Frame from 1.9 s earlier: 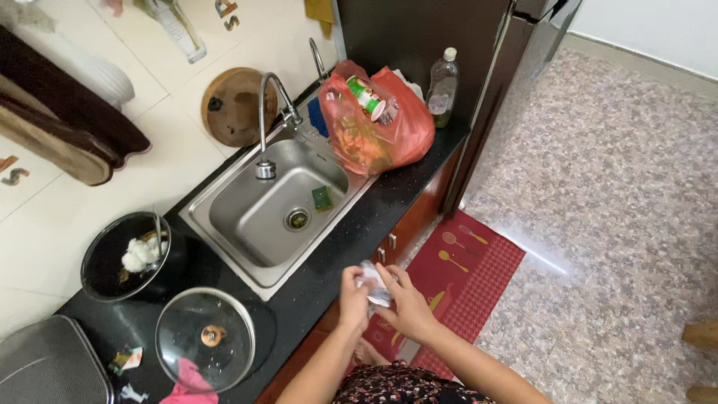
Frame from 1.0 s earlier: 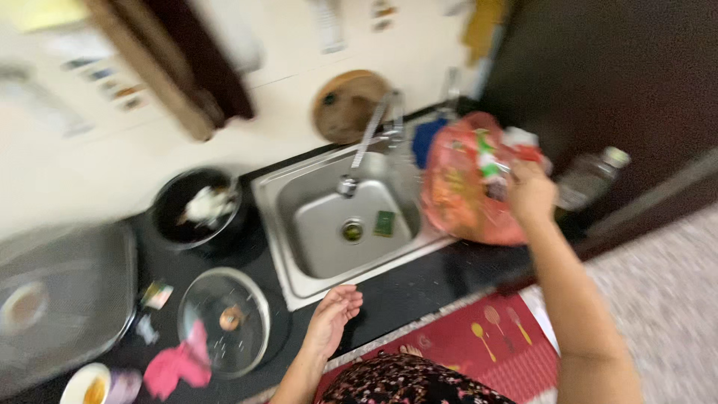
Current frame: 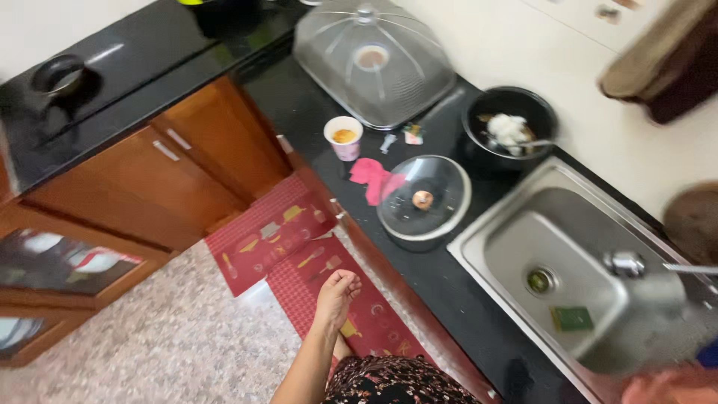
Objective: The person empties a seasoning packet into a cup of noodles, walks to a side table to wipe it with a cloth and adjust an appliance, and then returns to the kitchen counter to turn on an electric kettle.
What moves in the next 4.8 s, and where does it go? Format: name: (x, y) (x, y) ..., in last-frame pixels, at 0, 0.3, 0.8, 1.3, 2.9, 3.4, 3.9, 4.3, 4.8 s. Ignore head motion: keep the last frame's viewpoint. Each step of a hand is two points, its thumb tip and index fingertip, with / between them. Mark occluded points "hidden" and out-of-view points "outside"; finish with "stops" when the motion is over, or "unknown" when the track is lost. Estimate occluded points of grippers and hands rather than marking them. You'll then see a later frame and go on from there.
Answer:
pink cloth: (374, 180) (374, 180) (374, 180) (374, 180) hidden hidden (254, 154) (50, 251) outside
left hand: (354, 280)/(354, 278) (289, 281)/(286, 282) (187, 329)/(178, 326) (158, 324)/(154, 324) (130, 357)/(128, 355) (126, 359)/(123, 358) (110, 305)/(107, 304) (31, 285)/(20, 280) outside
right hand: (672, 356)/(687, 346) (501, 290)/(503, 276) (322, 266)/(318, 249) (274, 218)/(273, 207) unknown

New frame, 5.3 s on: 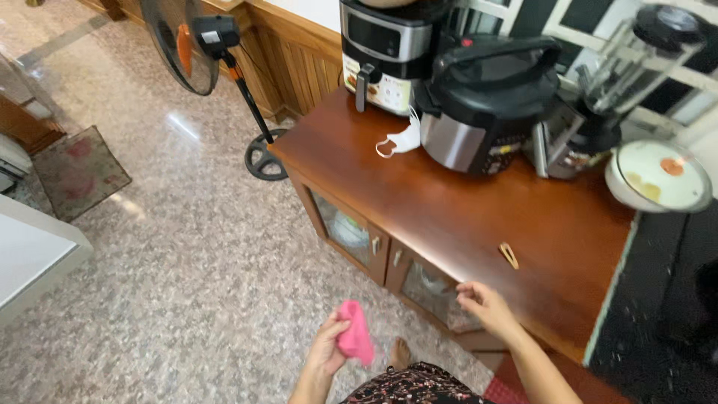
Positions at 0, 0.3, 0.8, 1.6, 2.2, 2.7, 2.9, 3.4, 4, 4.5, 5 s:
pink cloth: (355, 332) (308, 257) (307, 140) (371, 130) (327, 129) (386, 190) (317, 150) (407, 214) (376, 170) stops
white face mask: (405, 137) (405, 137) (400, 139) (450, 220) (459, 231) (476, 209) (485, 199) (480, 199) stops
left hand: (349, 327)/(348, 312) (305, 256)/(305, 242) (308, 137)/(306, 126) (367, 141)/(377, 127) (348, 133)/(344, 138) (385, 187)/(391, 188) (320, 163)/(326, 150) (399, 223)/(404, 217) (440, 52)/(451, 43) (457, 46)/(469, 42) (457, 45)/(467, 41)
right hand: (458, 306)/(455, 296) (420, 203)/(424, 184) (400, 162)/(412, 147) (441, 245)/(464, 236) (451, 259)/(475, 248) (468, 230)/(492, 229) (460, 213)/(491, 208) (450, 227)/(467, 217) (421, 246)/(422, 240) (419, 270)/(421, 265) (417, 272)/(419, 268)

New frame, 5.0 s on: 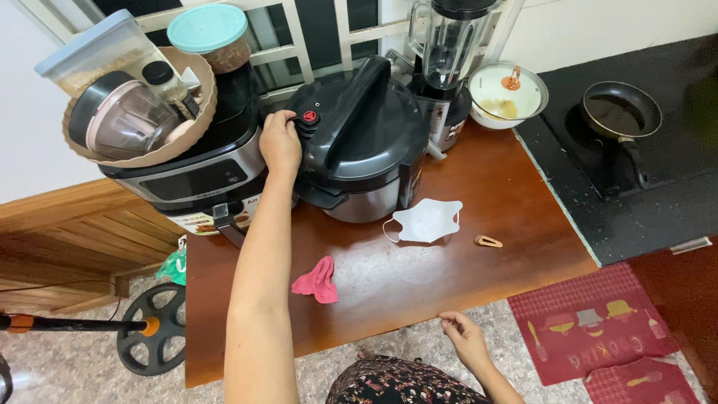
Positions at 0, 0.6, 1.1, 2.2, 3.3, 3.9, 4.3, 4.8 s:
pink cloth: (317, 281) (317, 281) (317, 281) (329, 238) (380, 266) (415, 292) (524, 247) (526, 167)
tan hair clip: (488, 241) (488, 241) (488, 241) (488, 241) (487, 246) (484, 210) (496, 205) (496, 205)
left hand: (292, 120)/(298, 109) (291, 124)/(296, 113) (294, 127)/(297, 116) (344, 255)/(343, 244) (376, 273)/(374, 274) (422, 311)/(407, 289) (518, 266)/(515, 243) (524, 174)/(521, 170)
right hand: (441, 324)/(437, 318) (446, 329)/(441, 323) (445, 329)/(441, 322) (460, 346)/(455, 339) (487, 270)/(490, 249) (476, 218)/(483, 210) (567, 267)/(568, 257) (561, 326)/(556, 320)

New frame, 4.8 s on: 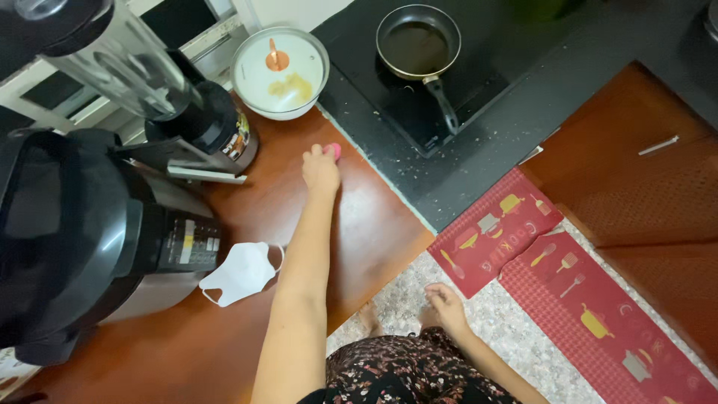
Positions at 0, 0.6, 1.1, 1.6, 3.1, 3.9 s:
pink cloth: (333, 151) (351, 239) (352, 255) (407, 155) (431, 176) (636, 139)
left hand: (337, 159)/(336, 152) (344, 249)/(350, 228) (359, 271)/(339, 255) (394, 158)/(390, 145) (419, 186)/(429, 176) (616, 149)/(631, 139)
right hand: (426, 293)/(421, 288) (411, 285)/(405, 290) (429, 278)/(424, 283) (449, 244)/(443, 246) (456, 224)/(446, 234) (620, 169)/(588, 167)

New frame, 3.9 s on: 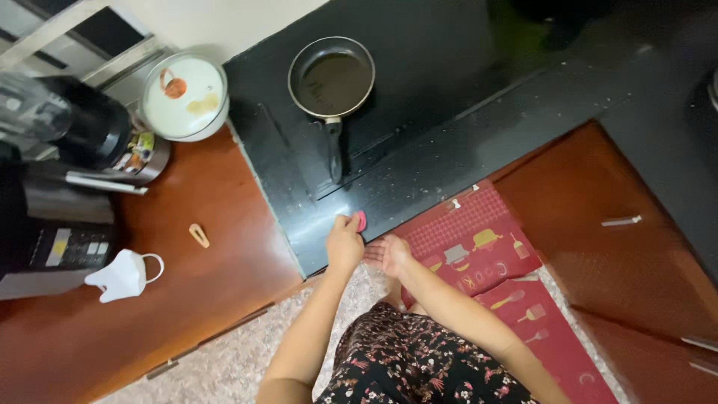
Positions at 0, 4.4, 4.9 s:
right hand: (380, 234)/(362, 245) (476, 118)/(476, 116) (529, 68)/(540, 62)

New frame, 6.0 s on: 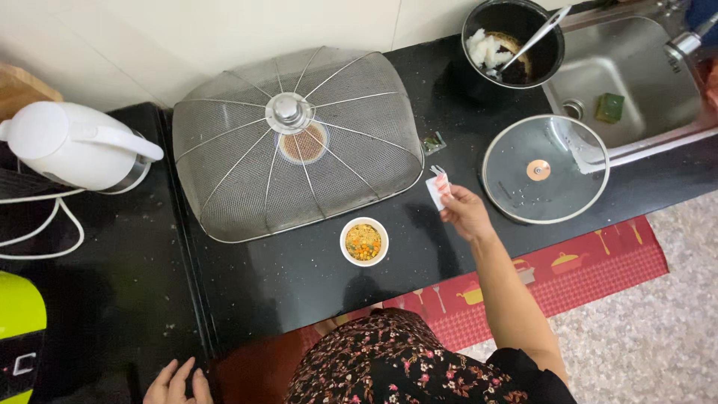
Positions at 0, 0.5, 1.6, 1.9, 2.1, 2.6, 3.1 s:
red and white seasoning packet: (439, 192) (437, 214) (454, 155) (455, 155) (455, 154) (448, 154) (442, 174)
torn white wrapper strip: (436, 171) (436, 171) (436, 171) (439, 168) (444, 173) (437, 171) (431, 189)
right hand: (440, 198)/(442, 194) (433, 225)/(437, 215) (443, 179)/(447, 169) (443, 179)/(446, 181) (452, 175)/(450, 179) (446, 177)/(446, 177) (283, 230)/(272, 212)

